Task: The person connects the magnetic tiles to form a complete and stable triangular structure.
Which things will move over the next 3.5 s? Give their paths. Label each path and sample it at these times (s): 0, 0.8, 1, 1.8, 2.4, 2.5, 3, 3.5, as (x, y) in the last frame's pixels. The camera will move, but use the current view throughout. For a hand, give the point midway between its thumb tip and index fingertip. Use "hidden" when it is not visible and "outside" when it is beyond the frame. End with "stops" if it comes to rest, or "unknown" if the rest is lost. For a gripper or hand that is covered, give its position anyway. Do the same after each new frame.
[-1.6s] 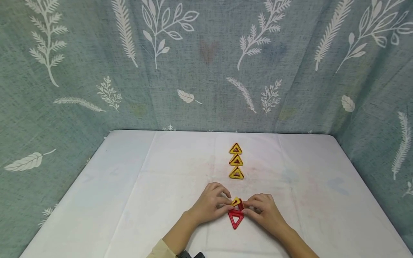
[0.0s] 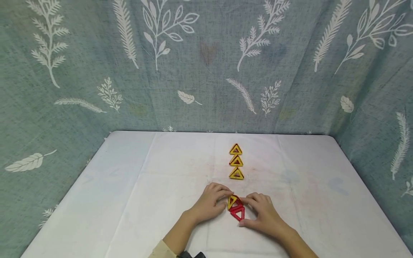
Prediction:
red and yellow magnetic tile assembly: (236, 205) (237, 207) (237, 207) (238, 207) (237, 204) (237, 204) (237, 198) (236, 191)
left hand: (222, 197) (224, 206) (224, 206) (226, 207) (227, 206) (226, 205) (225, 200) (224, 192)
right hand: (230, 211) (241, 209) (241, 208) (234, 205) (233, 204) (233, 204) (233, 201) (232, 193)

